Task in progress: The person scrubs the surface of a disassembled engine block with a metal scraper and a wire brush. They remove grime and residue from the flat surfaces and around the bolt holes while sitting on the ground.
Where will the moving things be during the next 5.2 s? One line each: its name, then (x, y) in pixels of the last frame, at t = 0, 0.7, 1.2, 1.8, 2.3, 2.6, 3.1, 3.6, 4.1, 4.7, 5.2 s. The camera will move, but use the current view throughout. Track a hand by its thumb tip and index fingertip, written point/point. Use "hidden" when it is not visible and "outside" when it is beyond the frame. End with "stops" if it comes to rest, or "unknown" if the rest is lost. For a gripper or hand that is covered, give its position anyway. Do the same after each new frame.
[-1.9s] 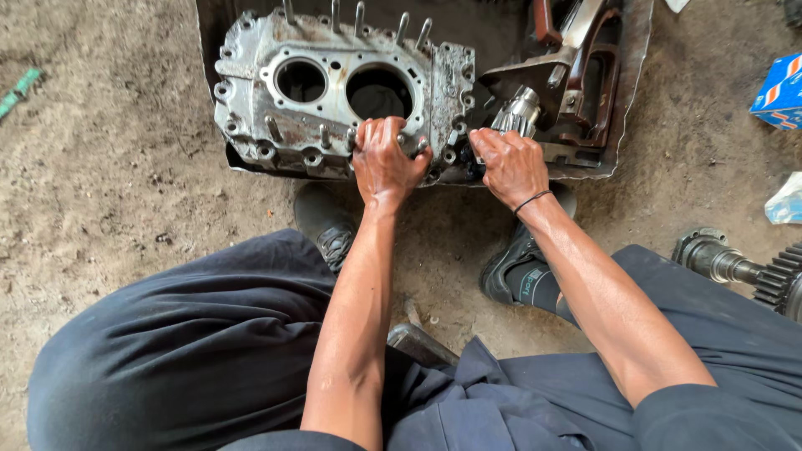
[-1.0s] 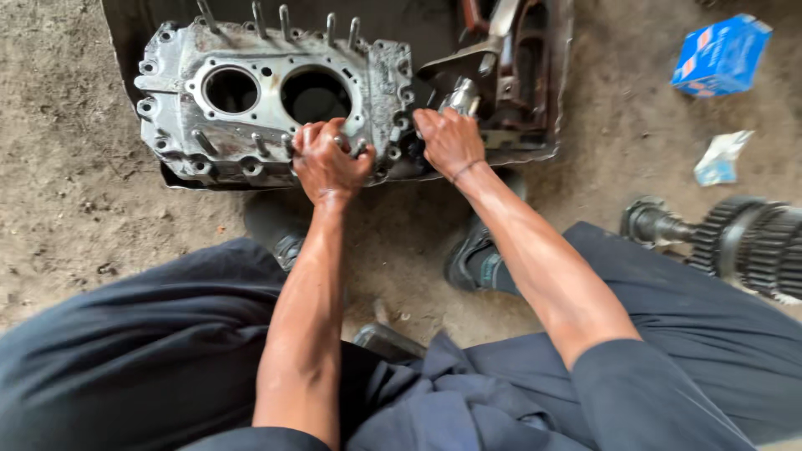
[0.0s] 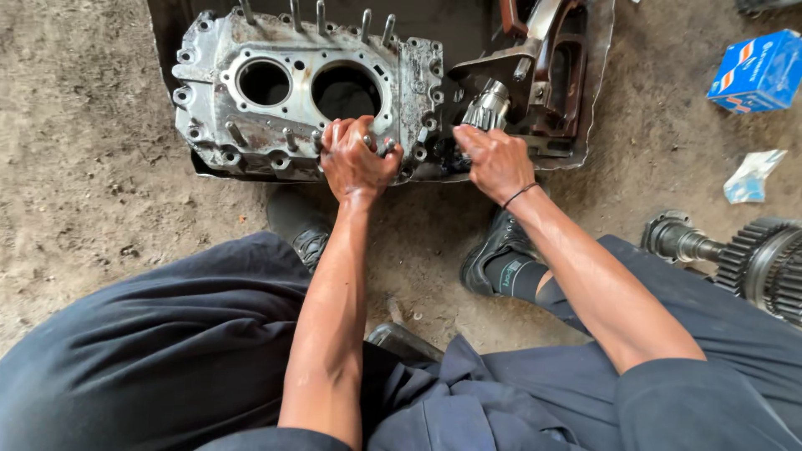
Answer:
flat metal scraper: (462, 153) (458, 159) (456, 151) (456, 157) (457, 143) (455, 138) (452, 157) (451, 156) (450, 155) hidden hidden
right hand: (480, 159)/(456, 133) (475, 147)/(452, 127) (472, 145)/(450, 125) (469, 149)/(448, 129) (474, 143)/(454, 123) (472, 145)/(453, 122) (465, 143)/(443, 127) (481, 149)/(455, 127) (468, 147)/(442, 128) (476, 152)/(455, 131) (470, 128)/(452, 103)

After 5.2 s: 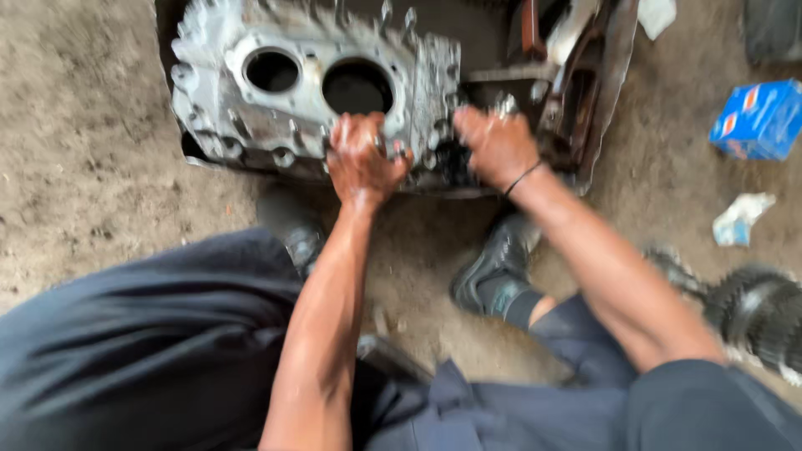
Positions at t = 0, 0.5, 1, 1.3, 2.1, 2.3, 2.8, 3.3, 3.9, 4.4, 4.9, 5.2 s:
flat metal scraper: hidden (579, 130) (439, 190) (460, 162) (488, 157) (485, 163) (470, 169) (450, 174) (449, 175) (457, 175) (460, 170) (454, 181)
left hand: (402, 147)/(382, 117) (370, 166)/(350, 156) (380, 167)/(366, 149) (383, 145)/(369, 124) (389, 152)/(374, 148) (387, 154)/(371, 155) (386, 151)/(368, 156) (391, 152)/(371, 154) (391, 153)/(374, 152) (391, 149)/(373, 145) stops
right hand: (477, 134)/(461, 107) (592, 140)/(560, 122) (459, 200)/(431, 171) (478, 175)/(457, 143) (506, 168)/(481, 131) (505, 177)/(480, 137) (486, 186)/(468, 149) (470, 184)/(455, 149) (461, 188)/(447, 149) (465, 192)/(451, 151) (472, 190)/(455, 150) (461, 193)/(448, 149)

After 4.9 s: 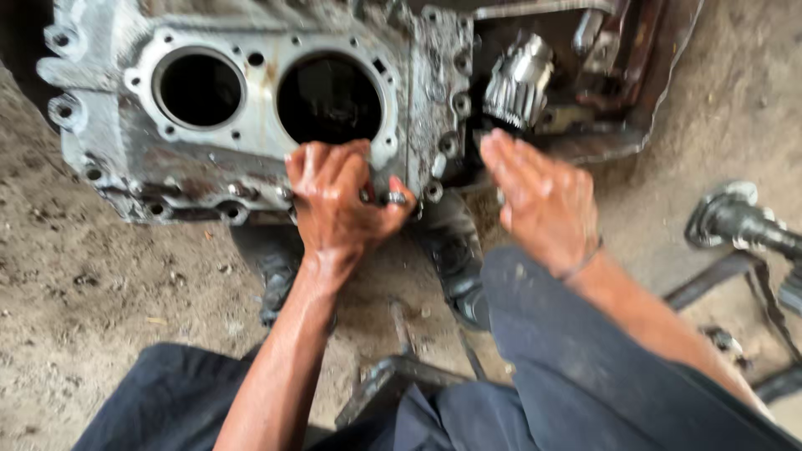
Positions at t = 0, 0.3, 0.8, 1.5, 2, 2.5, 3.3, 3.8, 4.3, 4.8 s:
flat metal scraper: (493, 169) (485, 191) (487, 176) (480, 164) (471, 180) (472, 186) (479, 155) (472, 158) (471, 173) (471, 172)
left hand: (389, 177)/(360, 189) (387, 181)/(363, 181) (387, 177)/(360, 188) (387, 182)/(362, 186) (387, 175)/(362, 181) (388, 171)/(364, 158) (391, 178)/(364, 186) (389, 176)/(363, 180) stops
right hand: (511, 193)/(483, 146) (495, 202)/(473, 146) (500, 197)/(478, 146) (501, 180)/(474, 142) (493, 184)/(468, 142) (493, 174)/(468, 133) (498, 158)/(475, 128) (491, 174)/(473, 127) (492, 173)/(473, 135) (490, 181)/(475, 126)

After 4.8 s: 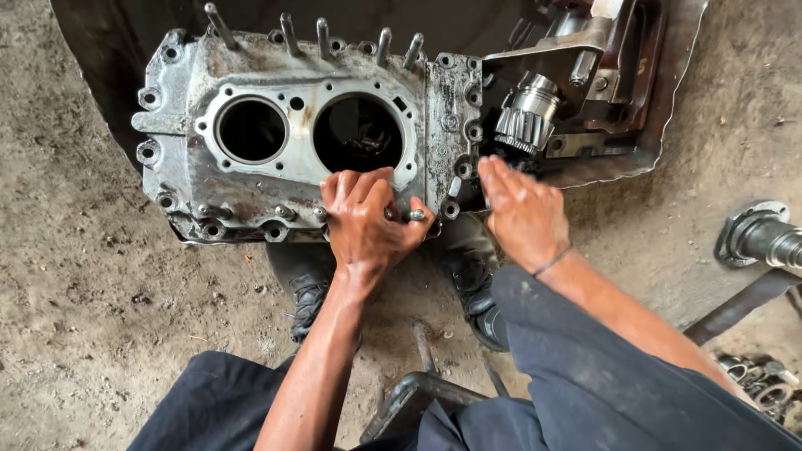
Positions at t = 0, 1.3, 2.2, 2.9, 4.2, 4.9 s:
right hand: (504, 198)/(487, 149) (502, 199)/(486, 161) (503, 191)/(483, 156) (494, 175)/(474, 159) (491, 181)/(480, 150) (492, 183)/(481, 151)

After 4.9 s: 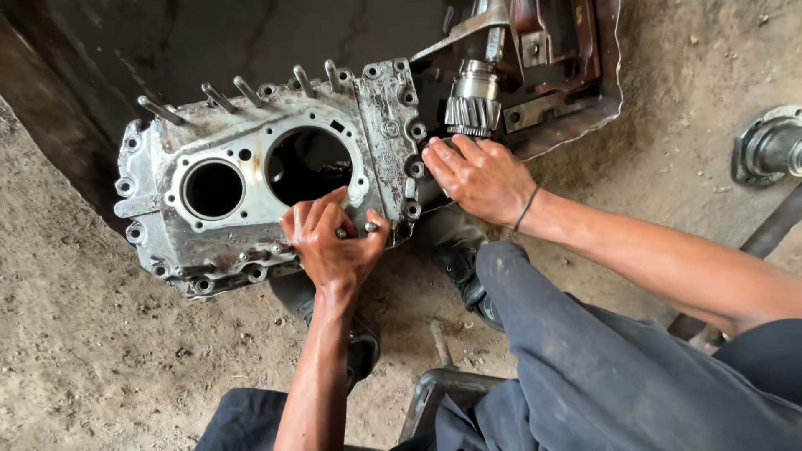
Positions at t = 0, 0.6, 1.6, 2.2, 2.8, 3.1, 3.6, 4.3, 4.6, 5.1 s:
flat metal scraper: (442, 183) (446, 188) (443, 185) (446, 182) (490, 170) (478, 162) (474, 160) (484, 144) (472, 166) (475, 171)
right hand: (455, 181)/(433, 154) (451, 171)/(434, 147) (454, 171)/(434, 152) (456, 170)/(433, 146) (481, 164)/(478, 143) (477, 154)/(473, 135) (460, 150)/(475, 151) (467, 138)/(483, 139) (457, 152)/(492, 146) (457, 156)/(480, 151)

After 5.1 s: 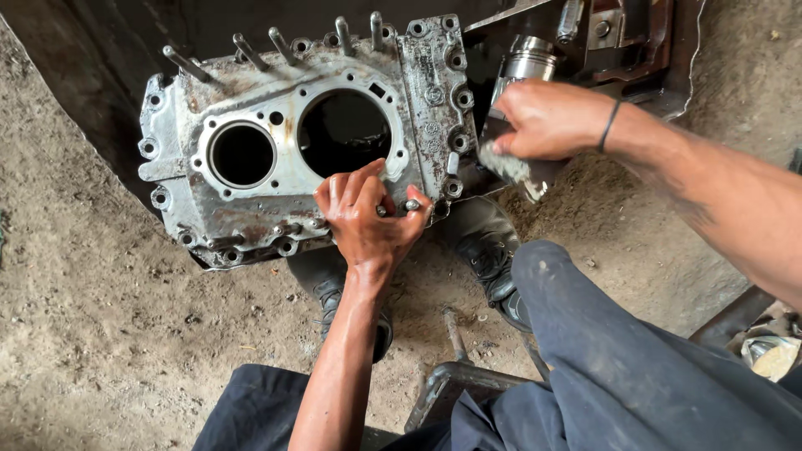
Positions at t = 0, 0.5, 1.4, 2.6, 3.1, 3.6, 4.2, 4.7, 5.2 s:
flat metal scraper: (519, 155) (522, 142) (519, 129) (506, 139) (491, 148) (511, 137) (511, 141) (499, 143) (514, 139)
left hand: (407, 188)/(384, 211) (406, 191)/(385, 214) (395, 208)/(370, 229) stops
right hand: (501, 137)/(527, 133) (500, 129)/(532, 119) (502, 139)/(506, 131) (515, 132)/(510, 134) (506, 139)/(497, 142) (536, 134)/(515, 140) (518, 144)/(497, 139) (499, 141)/(508, 129) (507, 127)/(505, 117)

